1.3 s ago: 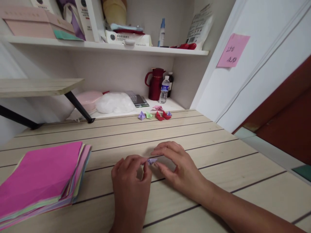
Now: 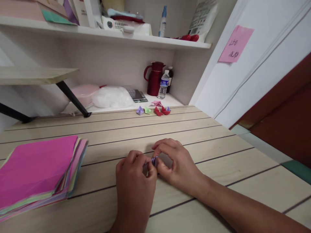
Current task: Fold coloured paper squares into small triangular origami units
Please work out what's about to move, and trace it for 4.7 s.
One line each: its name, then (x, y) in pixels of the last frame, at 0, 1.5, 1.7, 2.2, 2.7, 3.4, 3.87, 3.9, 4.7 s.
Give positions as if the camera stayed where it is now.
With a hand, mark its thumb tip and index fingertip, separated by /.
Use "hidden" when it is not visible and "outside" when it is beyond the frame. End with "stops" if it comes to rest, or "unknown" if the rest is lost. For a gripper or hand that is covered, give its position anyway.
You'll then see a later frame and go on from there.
left hand: (147, 163)/(152, 166) (145, 162)/(148, 162) (144, 161)/(147, 161) (145, 160)/(148, 159) (149, 161)/(151, 151) (147, 158)/(145, 158) (145, 156)/(143, 153) (145, 156)/(143, 152) (147, 159)/(149, 160)
right hand: (159, 160)/(155, 159) (155, 170)/(155, 168) (151, 168)/(157, 167) (154, 161)/(152, 155) (155, 158)/(153, 159) (155, 160)/(155, 164) (154, 155)/(154, 157) stops

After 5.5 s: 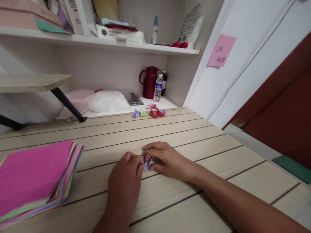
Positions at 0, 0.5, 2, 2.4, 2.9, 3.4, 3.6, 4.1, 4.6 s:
left hand: (138, 164)/(143, 168) (139, 165)/(144, 165) (141, 167)/(144, 169) (139, 168)/(144, 167) (137, 169)/(144, 167) (135, 170)/(144, 166) (135, 170)/(145, 165) (139, 169)/(146, 166) (136, 167)/(143, 169)
right hand: (150, 169)/(146, 163) (151, 165)/(142, 158) (149, 171)/(144, 169) (149, 166)/(145, 168) (151, 171)/(145, 167) (151, 165)/(149, 169) (155, 165)/(149, 171) (153, 170)/(150, 170) (151, 167)/(153, 167)

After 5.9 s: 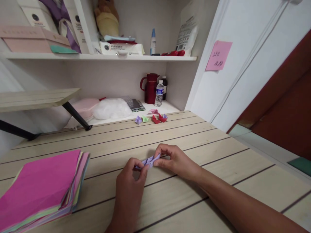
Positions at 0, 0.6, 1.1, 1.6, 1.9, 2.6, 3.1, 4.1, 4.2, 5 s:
left hand: (147, 165)/(143, 170) (149, 167)/(143, 168) (146, 166)/(143, 171) (145, 157)/(139, 152) (139, 156)/(146, 162) (152, 166)/(150, 173) (147, 161)/(146, 165) (147, 161)/(155, 167) (148, 161)/(152, 163) (141, 172)/(144, 158)
right hand: (153, 164)/(157, 161) (155, 161)/(157, 159) (153, 163)/(158, 162) (154, 163)/(159, 161) (157, 158)/(161, 157) (154, 160)/(160, 162) (150, 166)/(150, 147) (153, 164)/(159, 164) (152, 164)/(158, 164) (159, 166)/(151, 155)

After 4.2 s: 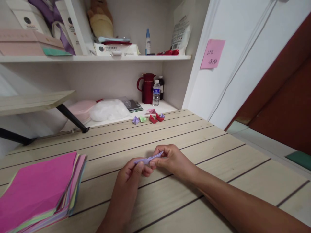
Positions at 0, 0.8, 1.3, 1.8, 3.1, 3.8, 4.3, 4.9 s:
small purple folded origami paper: (148, 159) (146, 162) (149, 166) (148, 164) (148, 166) (149, 166) stops
left hand: (144, 161)/(149, 163) (139, 172)/(141, 158) (140, 172)/(143, 167) (139, 172)/(143, 172) (143, 173)/(149, 169) (144, 173)/(148, 171) (144, 174)/(149, 173) (144, 174)/(149, 177)
right hand: (148, 164)/(155, 163) (157, 166)/(148, 155) (154, 170)/(151, 167) (156, 166)/(148, 161) (152, 165)/(146, 163) (149, 164)/(149, 168) (152, 166)/(150, 168) (153, 166)/(153, 170)

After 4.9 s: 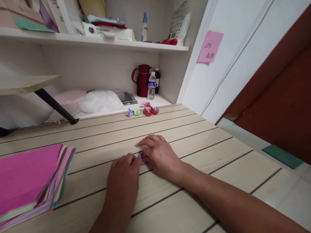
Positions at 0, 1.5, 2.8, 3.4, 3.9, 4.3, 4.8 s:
left hand: (136, 165)/(140, 168) (135, 162)/(142, 162) (134, 164)/(138, 156) (133, 161)/(140, 156) (135, 163)/(141, 157) (136, 163)/(141, 159) (136, 162)/(142, 161)
right hand: (145, 157)/(144, 161) (153, 160)/(145, 159) (156, 156)/(147, 151) (154, 156)/(150, 156) (156, 155)/(151, 161) (153, 159)/(145, 161) (155, 157)/(149, 160)

